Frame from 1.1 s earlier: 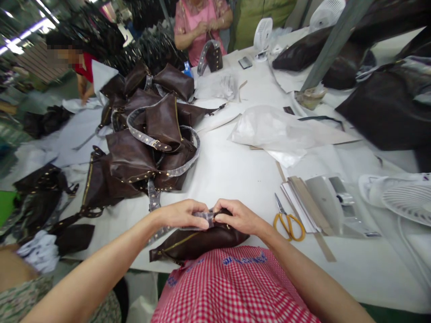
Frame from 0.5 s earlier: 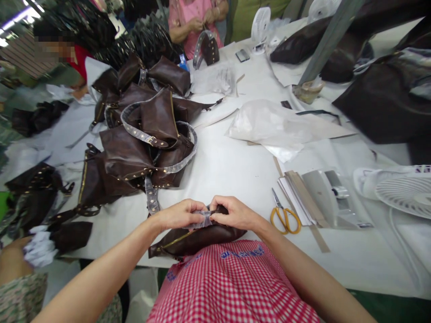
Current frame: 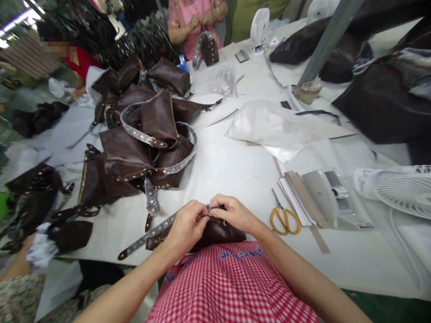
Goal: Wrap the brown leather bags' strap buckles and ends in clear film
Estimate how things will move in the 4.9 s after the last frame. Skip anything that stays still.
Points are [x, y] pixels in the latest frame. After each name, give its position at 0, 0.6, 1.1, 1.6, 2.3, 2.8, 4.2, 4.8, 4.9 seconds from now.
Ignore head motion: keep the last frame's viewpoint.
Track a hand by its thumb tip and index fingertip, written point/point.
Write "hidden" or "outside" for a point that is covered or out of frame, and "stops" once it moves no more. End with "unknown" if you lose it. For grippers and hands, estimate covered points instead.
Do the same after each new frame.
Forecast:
brown leather bag with studded strap: [210, 233] [195, 239] [192, 236] [192, 234] [192, 234] [201, 235] [192, 242] [201, 240] [198, 244]
left hand: [203, 215]/[204, 218] [204, 223]/[207, 227] [206, 221]/[207, 225] [204, 224]/[205, 227] [210, 220]/[213, 222] [200, 215]/[208, 203] [198, 225]/[193, 229] [204, 224]/[204, 226] [208, 228]/[207, 231]
right hand: [213, 212]/[214, 214] [212, 216]/[212, 219] [212, 215]/[213, 218] [213, 217]/[213, 218] [224, 223]/[216, 208] [219, 220]/[213, 212] [217, 225]/[205, 212] [213, 226]/[204, 216] [213, 227]/[204, 218]

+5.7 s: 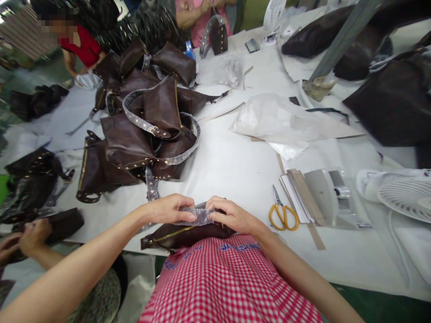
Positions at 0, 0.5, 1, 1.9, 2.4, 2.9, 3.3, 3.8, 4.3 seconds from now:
brown leather bag with studded strap: [191, 233] [192, 231] [194, 233] [195, 232] [196, 236] [193, 236] [160, 255] [158, 249] [190, 231]
left hand: [196, 221]/[187, 220] [201, 215]/[189, 219] [179, 222]/[172, 219] [192, 228]/[190, 222] [215, 220]/[210, 220] [148, 233]/[147, 229] [140, 227]/[145, 220] [122, 223]/[129, 219] [131, 212]/[134, 212]
right hand: [210, 216]/[208, 220] [209, 210]/[204, 214] [212, 215]/[217, 221] [221, 221]/[212, 209] [215, 223]/[217, 221] [235, 214]/[237, 218] [171, 218]/[194, 218] unknown

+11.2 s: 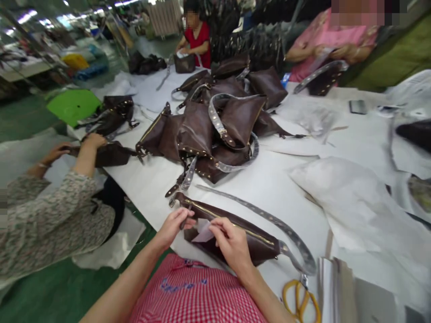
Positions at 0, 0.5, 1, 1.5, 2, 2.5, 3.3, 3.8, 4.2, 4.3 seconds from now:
small piece of clear film: [204, 233] [184, 230] [202, 217] [204, 213] [204, 218] [201, 226] [190, 222] [178, 236] stops
left hand: [190, 211]/[191, 214] [190, 223]/[189, 225] [198, 218]/[199, 211] [201, 216]/[201, 209] [199, 219]/[200, 211] [195, 225]/[198, 215] [188, 219]/[187, 222] [177, 240]/[176, 240] [177, 242]/[173, 243] [179, 241]/[178, 241]
right hand: [214, 228]/[211, 228] [189, 233]/[185, 230] outside/[282, 312] outside/[281, 317] outside [206, 215]/[201, 226] [198, 216]/[191, 222] [176, 211]/[180, 215] [178, 211]/[183, 216] [178, 213]/[184, 217]

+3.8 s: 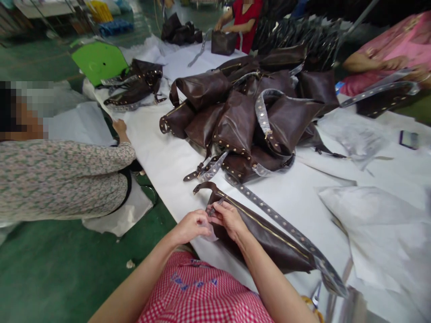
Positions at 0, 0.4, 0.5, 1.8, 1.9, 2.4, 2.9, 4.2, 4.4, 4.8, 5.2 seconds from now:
brown leather bag with studded strap: [259, 237] [259, 238] [259, 238] [257, 242] [258, 244] [254, 248] [254, 249] [248, 247] stops
small piece of clear film: [210, 230] [204, 232] [207, 231] [211, 223] [212, 222] [212, 218] [207, 219] [207, 209] [206, 209] [206, 214] [208, 217]
left hand: [210, 233]/[208, 233] [206, 235]/[201, 234] [208, 234]/[206, 233] [219, 220]/[215, 222] [220, 218]/[215, 221] [214, 208]/[212, 217] [213, 204]/[210, 213] [206, 215]/[205, 218] [203, 216]/[203, 216] [203, 217]/[203, 213] [208, 213]/[207, 217]
right hand: [211, 204]/[212, 208] [214, 205]/[215, 210] [214, 207]/[216, 211] [228, 207]/[218, 201] [226, 209]/[217, 204] [225, 213]/[216, 211] [218, 212]/[216, 212] [212, 211]/[213, 213] [212, 212]/[213, 213] [213, 213]/[213, 215] [215, 212]/[212, 219]

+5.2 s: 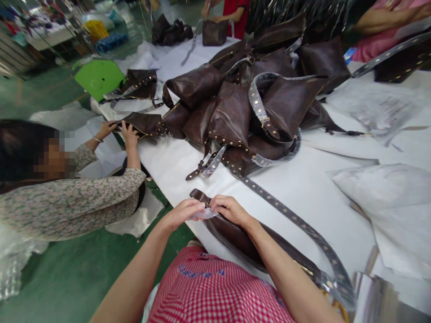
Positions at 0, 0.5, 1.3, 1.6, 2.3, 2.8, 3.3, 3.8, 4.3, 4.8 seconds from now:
brown leather bag with studded strap: [253, 239] [257, 242] [260, 244] [259, 247] [257, 244] [258, 244] [257, 246] [255, 245] stops
small piece of clear film: [207, 214] [207, 216] [200, 211] [199, 220] [208, 213] [209, 212] [210, 211] [210, 210] [209, 211] [207, 216]
left hand: [206, 210]/[206, 214] [206, 215]/[206, 217] [178, 213]/[182, 212] [206, 203]/[211, 229] [211, 217]/[209, 217] [207, 214]/[208, 217] [211, 213]/[209, 218] [208, 215]/[211, 212] [208, 214]/[209, 217] [211, 215]/[209, 220]
right hand: [215, 208]/[211, 215] [214, 213]/[212, 217] [212, 208]/[211, 212] [211, 212]/[210, 217] [215, 215]/[212, 216] [215, 216]/[211, 219] [215, 216]/[214, 218] [213, 213]/[209, 212] [214, 212]/[212, 218] [214, 221]/[210, 220]

